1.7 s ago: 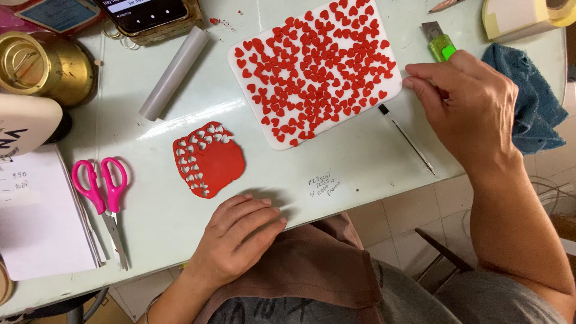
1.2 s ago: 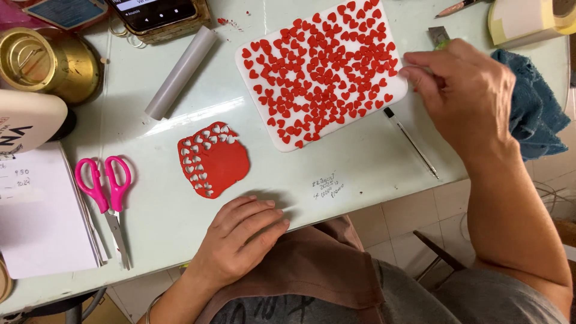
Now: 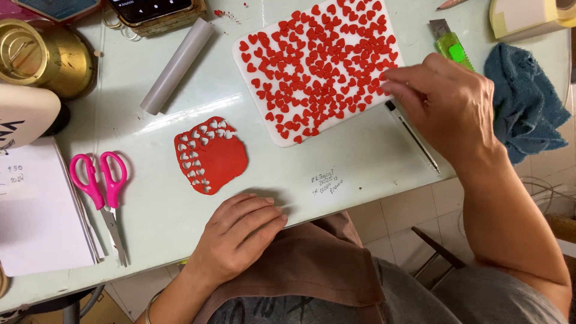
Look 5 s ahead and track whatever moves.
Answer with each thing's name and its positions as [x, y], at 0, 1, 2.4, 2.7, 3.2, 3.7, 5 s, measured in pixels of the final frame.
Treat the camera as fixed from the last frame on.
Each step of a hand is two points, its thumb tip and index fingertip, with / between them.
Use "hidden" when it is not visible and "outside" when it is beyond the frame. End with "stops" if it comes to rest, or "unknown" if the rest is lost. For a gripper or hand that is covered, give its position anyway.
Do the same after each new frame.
small red clay heart: hidden hidden hidden [382, 106] [246, 195] [240, 192] [247, 192]
left hand: [276, 223]/[283, 219] [276, 225]/[281, 222] [267, 235]/[267, 238] [244, 247]/[248, 233] [236, 214]/[231, 198] [237, 200]/[233, 187] [243, 197]/[248, 191]
right hand: [385, 82]/[387, 77] [414, 75]/[417, 71] [423, 55]/[426, 60] [390, 106]/[391, 106] [258, 190]/[258, 189] [247, 191]/[243, 188] [254, 191]/[249, 183]

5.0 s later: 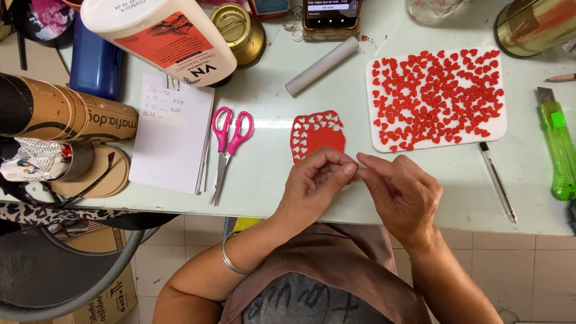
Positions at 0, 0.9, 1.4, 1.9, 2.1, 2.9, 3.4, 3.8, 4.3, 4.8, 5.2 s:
red clay sheet with heart cutouts: [318, 138] [318, 138] [318, 138] [318, 138] [318, 138] [316, 141] [308, 146] stops
small red clay heart: [357, 166] [360, 167] [497, 125] hidden hidden hidden hidden hidden hidden hidden hidden
left hand: [354, 167]/[356, 166] [358, 173]/[360, 163] [315, 188]/[314, 183] [287, 131]/[282, 116] [309, 124]/[295, 112] [310, 126]/[305, 125] [311, 134]/[312, 128] [303, 128]/[307, 118] [303, 128]/[305, 120] [288, 119]/[299, 113] [306, 134]/[302, 120]
right hand: [363, 166]/[362, 158] [371, 166]/[370, 164] [503, 127]/[505, 120] [480, 103]/[479, 97] [411, 78]/[409, 61] [384, 48]/[373, 26] [346, 84]/[349, 80] [349, 49]/[329, 26] [343, 61]/[341, 54] [311, 135]/[308, 129] [351, 60]/[317, 38]

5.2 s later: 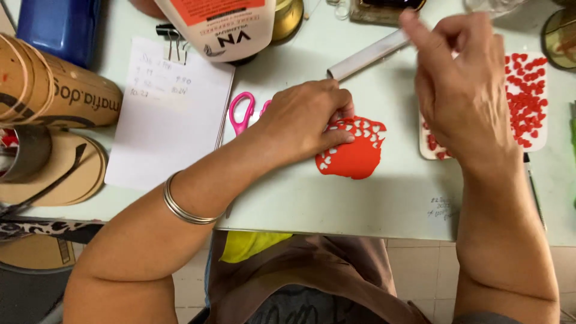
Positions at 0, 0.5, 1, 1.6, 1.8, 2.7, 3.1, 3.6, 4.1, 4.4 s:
red clay sheet with heart cutouts: [352, 148] [352, 152] [400, 133] [360, 137] [361, 137] [361, 138] [359, 134] [354, 132] stops
small metal heart cutter: hidden hidden [472, 16] [456, 29] [453, 31] [453, 33] [402, 101] [364, 134] [354, 150] [348, 149]
left hand: [350, 137]/[346, 120] [360, 136]/[350, 128] [395, 139]/[402, 129] [356, 140]/[366, 112] [355, 140]/[366, 111] [356, 128]/[367, 111] [344, 120]/[356, 101] [337, 118]/[351, 101] [337, 119]/[348, 103] [334, 117]/[346, 103]
right hand: [433, 50]/[407, 15] [446, 28]/outside [481, 16]/[478, 11] [466, 25]/[463, 23] [464, 27]/[462, 25] [466, 33]/[461, 28] [412, 95]/[404, 92] [372, 135]/[366, 135] [362, 151]/[369, 157] [359, 149]/[362, 158]

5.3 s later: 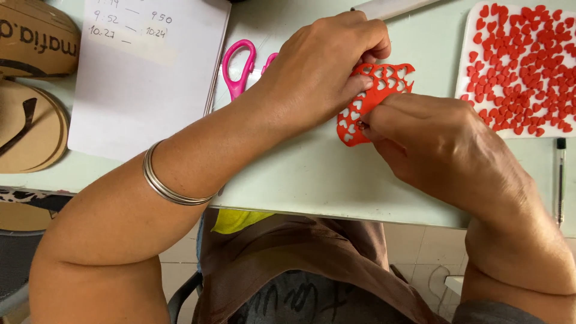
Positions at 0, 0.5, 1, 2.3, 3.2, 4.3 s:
small metal heart cutter: [363, 125] [376, 118] [390, 109] hidden hidden [498, 58]
left hand: [353, 81]/[372, 63] [356, 86]/[374, 64] [356, 84]/[380, 63] [474, 293]/[504, 278] [427, 246]/[401, 264] [429, 72]/[442, 52]
right hand: [391, 124]/[389, 143] [379, 129]/[394, 123] [401, 105]/[383, 99] [575, 217]/[549, 212] [457, 217]/[446, 208] [528, 53]/[508, 42]

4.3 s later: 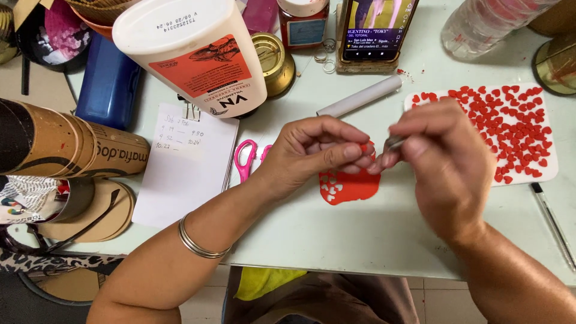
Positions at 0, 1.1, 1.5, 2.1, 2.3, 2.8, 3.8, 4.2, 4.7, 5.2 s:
small metal heart cutter: [394, 143] hidden hidden hidden hidden hidden hidden hidden [339, 192] [332, 197]
small red clay heart: [367, 148] [358, 127] [360, 126] [358, 129] [397, 127] [503, 121] hidden hidden hidden hidden
left hand: [356, 155]/[364, 141] [346, 131]/[357, 119] [348, 131]/[359, 121] [352, 137]/[360, 133] [346, 135]/[351, 131] [350, 135]/[354, 136] [348, 129]/[351, 139] [339, 122]/[344, 122] [337, 125]/[335, 135] [335, 128]/[331, 135]
right hand: [408, 139]/[398, 133] [361, 129]/[369, 123] [366, 128]/[369, 121] [371, 131]/[368, 125] [372, 133]/[365, 122] [503, 123]/[509, 121] [509, 179]/[514, 174] [392, 192]/[371, 180] [358, 198]/[341, 192] [342, 200]/[342, 199]

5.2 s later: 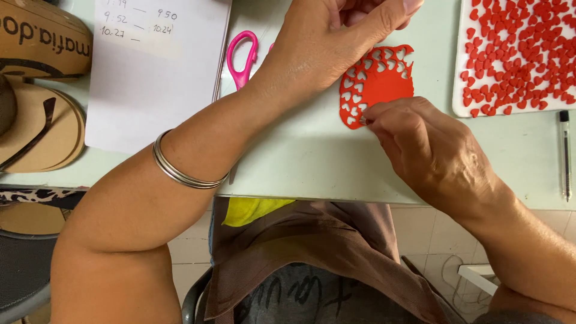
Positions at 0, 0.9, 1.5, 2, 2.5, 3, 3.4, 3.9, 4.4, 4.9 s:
small metal heart cutter: [365, 120] [366, 121] [403, 98] [469, 94] hidden hidden hidden [454, 47] [451, 53] [442, 31]
left hand: [414, 3]/[392, 22] [416, 9]/[415, 21] [427, 18]/[414, 36] [458, 95]/[477, 70] [435, 240]/[433, 237] [463, 216]/[410, 232] [460, 237]/[420, 239] [436, 58]/[442, 37] [435, 61]/[438, 40] [429, 40]/[431, 24]
right hand: [375, 124]/[382, 122] [379, 122]/[381, 119] [402, 104]/[435, 83] [433, 120]/[519, 90] [509, 178]/[515, 186] [470, 179]/[481, 173] [465, 200]/[462, 197] outside outside outside

